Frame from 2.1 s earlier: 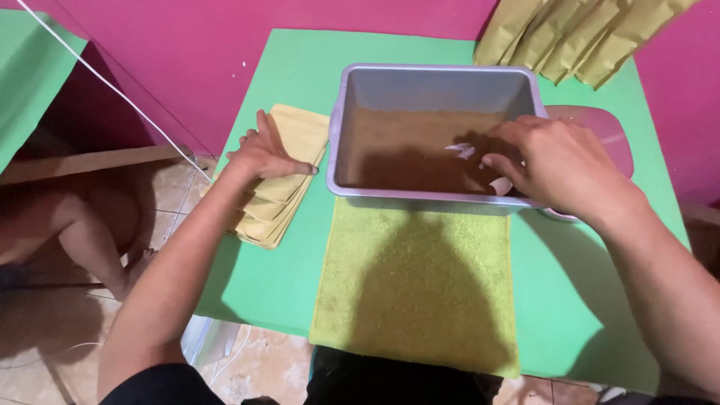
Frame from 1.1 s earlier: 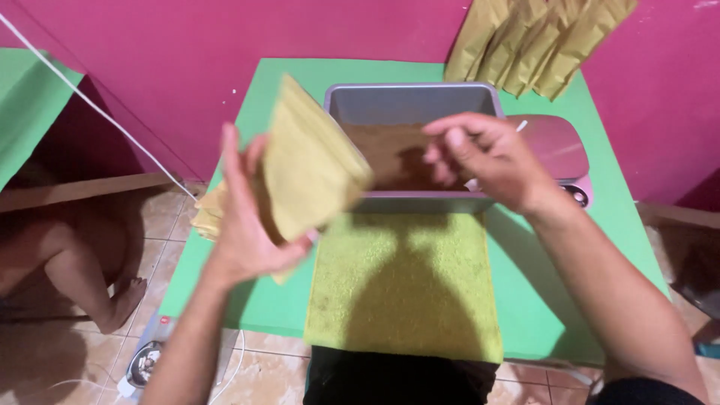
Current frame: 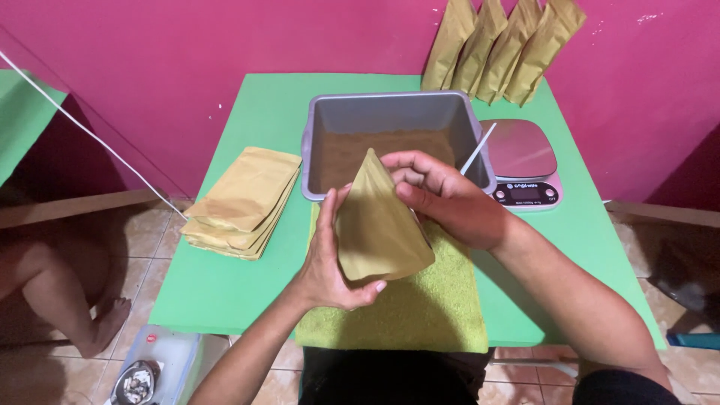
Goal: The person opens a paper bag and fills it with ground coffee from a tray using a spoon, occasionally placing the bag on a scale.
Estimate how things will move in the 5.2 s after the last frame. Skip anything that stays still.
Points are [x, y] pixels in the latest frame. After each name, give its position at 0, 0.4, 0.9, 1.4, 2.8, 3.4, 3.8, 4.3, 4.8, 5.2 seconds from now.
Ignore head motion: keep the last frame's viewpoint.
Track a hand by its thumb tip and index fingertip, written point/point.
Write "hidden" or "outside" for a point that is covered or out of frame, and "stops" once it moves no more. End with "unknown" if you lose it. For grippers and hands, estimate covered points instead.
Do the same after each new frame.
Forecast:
yellow-brown paper pouch: [379, 223] [383, 225] [383, 228] [389, 233] [405, 251] [420, 258] [438, 234] [442, 247] [409, 253] [398, 252]
left hand: [381, 287]/[329, 189] [390, 285]/[338, 191] [391, 290]/[345, 195] [395, 289]/[351, 199] [422, 215]/[421, 197] [456, 215]/[452, 202] [377, 257]/[365, 246] [388, 258]/[383, 249] [340, 273]/[340, 269] [335, 276]/[335, 262]
right hand: [401, 188]/[379, 164] [404, 186]/[386, 167] [406, 193]/[391, 178] [410, 199]/[401, 184] [432, 190]/[436, 174] [467, 204]/[468, 176] [500, 220]/[515, 200] [510, 237]/[494, 232] [473, 258]/[469, 256] [448, 274]/[445, 253]

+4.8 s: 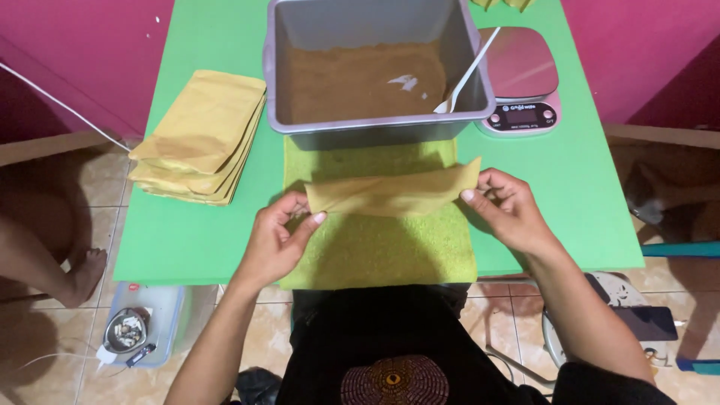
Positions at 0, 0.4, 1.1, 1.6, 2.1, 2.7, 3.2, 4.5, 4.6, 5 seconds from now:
yellow-brown paper pouch: [394, 191] [382, 191] [388, 202] [384, 211] [381, 184] [385, 180] [391, 196] [391, 221] [391, 222] [388, 213]
left hand: [319, 217]/[319, 214] [313, 220]/[313, 205] [307, 226]/[315, 204] [307, 235]/[312, 233] [315, 206]/[312, 207] [320, 205]/[323, 203] [306, 219]/[317, 208] [313, 233]/[306, 204] [313, 234]/[306, 201] [312, 223]/[297, 189]
right hand: [463, 194]/[459, 191] [436, 213]/[434, 190] [449, 222]/[435, 204] [452, 237]/[431, 221] [430, 207]/[420, 201] [440, 204]/[422, 192] [447, 220]/[432, 209] [453, 219]/[458, 243] [452, 218]/[455, 241] [447, 241]/[443, 250]

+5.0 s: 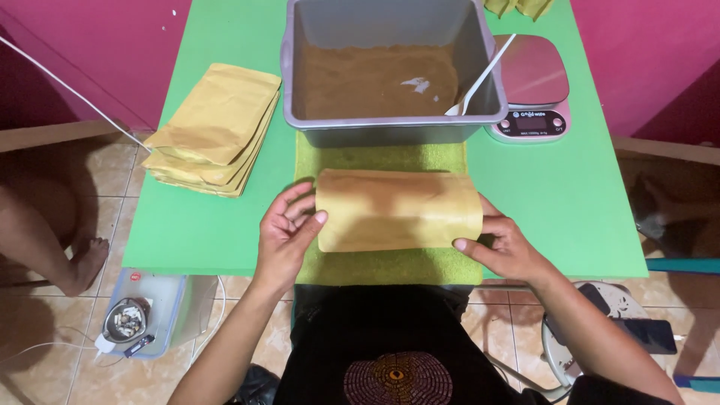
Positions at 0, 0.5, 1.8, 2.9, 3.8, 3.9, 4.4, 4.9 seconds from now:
yellow-brown paper pouch: [398, 210] [402, 199] [400, 175] [342, 150] [329, 133] [329, 130] [320, 124] [328, 126]
white plastic spoon: [480, 79] [480, 79] [480, 79] [464, 100] [458, 52] [454, 47] [428, 57] [389, 66]
left hand: [323, 218]/[309, 184] [326, 224]/[323, 219] [355, 223]/[307, 167] [382, 172]/[310, 81] [360, 151]/[307, 61] [359, 149]/[306, 57] [353, 149]/[300, 58] [361, 145]/[310, 57]
right hand: [456, 240]/[452, 249] [463, 219]/[449, 210] [463, 213]/[457, 208] [498, 90]/[484, 77] [475, 28]/[473, 42] [468, 26]/[470, 39] [439, 55]/[451, 56] [387, 77]/[379, 67]

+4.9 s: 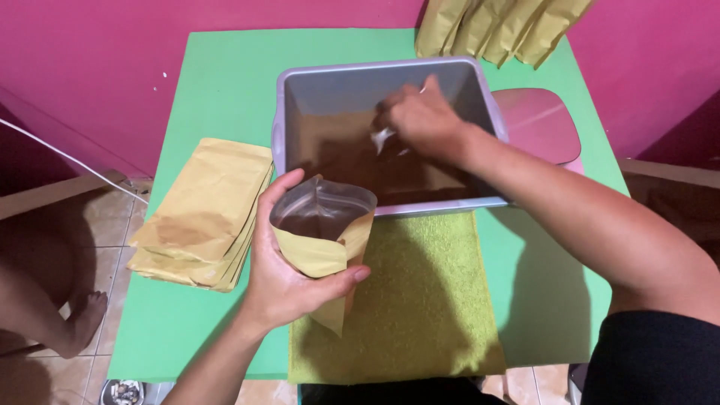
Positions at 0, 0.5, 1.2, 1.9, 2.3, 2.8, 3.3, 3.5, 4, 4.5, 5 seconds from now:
yellow-brown paper pouch: [324, 250] [320, 252] [329, 251] [355, 237] [361, 230] [340, 237] [309, 243] [307, 240] [311, 242] [318, 242] [347, 231]
white plastic spoon: [387, 134] [386, 155] [414, 148] [431, 118] [423, 128] [401, 122] [376, 131] [373, 109] [372, 140] [400, 133] [426, 97]
left hand: [362, 269]/[300, 172] [359, 272]/[294, 175] [368, 270]/[303, 171] [399, 247]/[318, 159] [405, 245]/[318, 155] [383, 251]/[293, 163] [356, 250]/[265, 169] [352, 249]/[263, 169] [358, 250]/[270, 167] [364, 251]/[278, 165] [391, 243]/[311, 155]
right hand: [386, 147]/[376, 136] [385, 139]/[362, 153] [413, 150]/[403, 147] [448, 112]/[438, 111] [444, 118]/[427, 115] [430, 116]/[414, 103] [376, 124]/[372, 124] [383, 123]/[375, 112] [366, 139]/[363, 144] [404, 133]/[394, 132] [445, 94]/[430, 86]

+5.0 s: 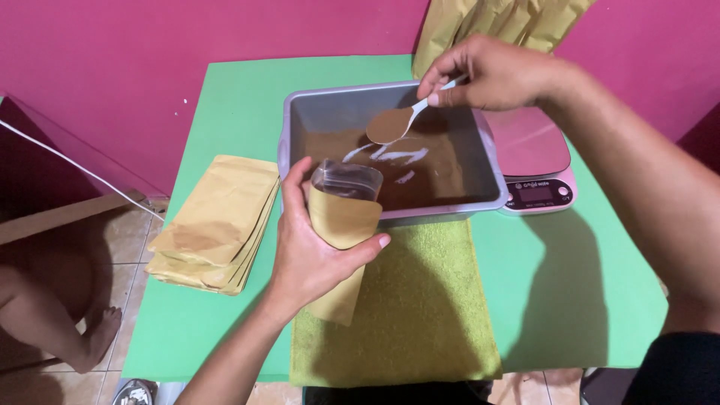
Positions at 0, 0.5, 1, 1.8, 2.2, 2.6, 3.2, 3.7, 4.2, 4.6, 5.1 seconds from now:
yellow-brown paper pouch: [342, 228] [352, 233] [329, 241] [310, 243] [319, 242] [325, 238] [345, 233] [365, 232] [377, 237] [340, 258] [308, 246]
white plastic spoon: [414, 110] [371, 175] [439, 140] [383, 160] [382, 185] [411, 149] [428, 137] [434, 115] [395, 187] [451, 122] [374, 141]
left hand: [382, 239]/[310, 160] [393, 247]/[316, 163] [371, 252]/[293, 171] [354, 254]/[277, 173] [363, 255]/[286, 170] [369, 251]/[292, 167] [387, 247]/[312, 162] [404, 244]/[327, 157] [417, 250]/[332, 161] [387, 270]/[294, 187] [354, 258]/[264, 175]
right hand: [432, 107]/[419, 100] [379, 176]/[368, 181] [448, 120]/[453, 129] [388, 153]/[377, 149] [380, 190]/[374, 186] [415, 150]/[407, 149] [439, 131]/[434, 134] [449, 110]/[442, 112] [402, 185]/[398, 183] [483, 107]/[462, 114] [386, 148]/[380, 138]

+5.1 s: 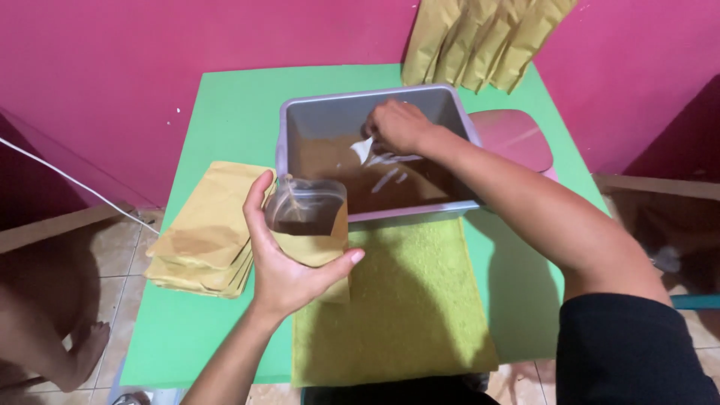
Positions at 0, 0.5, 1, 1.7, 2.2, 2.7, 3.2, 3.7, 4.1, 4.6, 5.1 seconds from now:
yellow-brown paper pouch: [312, 240] [316, 242] [335, 241] [330, 243] [328, 241] [335, 239] [356, 230] [368, 219] [370, 213] [387, 221] [369, 231]
white plastic spoon: [368, 144] [418, 134] [436, 145] [415, 169] [387, 157] [386, 187] [419, 145] [419, 123] [426, 121] [434, 132] [434, 124]
left hand: [355, 250]/[268, 173] [362, 259]/[279, 177] [376, 257]/[297, 173] [370, 260]/[292, 176] [371, 259]/[291, 176] [378, 254]/[298, 170] [395, 244]/[320, 162] [408, 230]/[336, 151] [408, 226]/[338, 149] [427, 234]/[352, 155] [411, 246]/[331, 163]
right hand: [380, 150]/[373, 141] [431, 122]/[438, 125] [433, 125]/[438, 132] [408, 174]/[415, 171] [382, 140]/[378, 153] [383, 191]/[379, 190] [426, 142]/[420, 144] [433, 115]/[426, 116] [436, 116]/[432, 116] [448, 126]/[439, 124] [459, 115]/[452, 107]

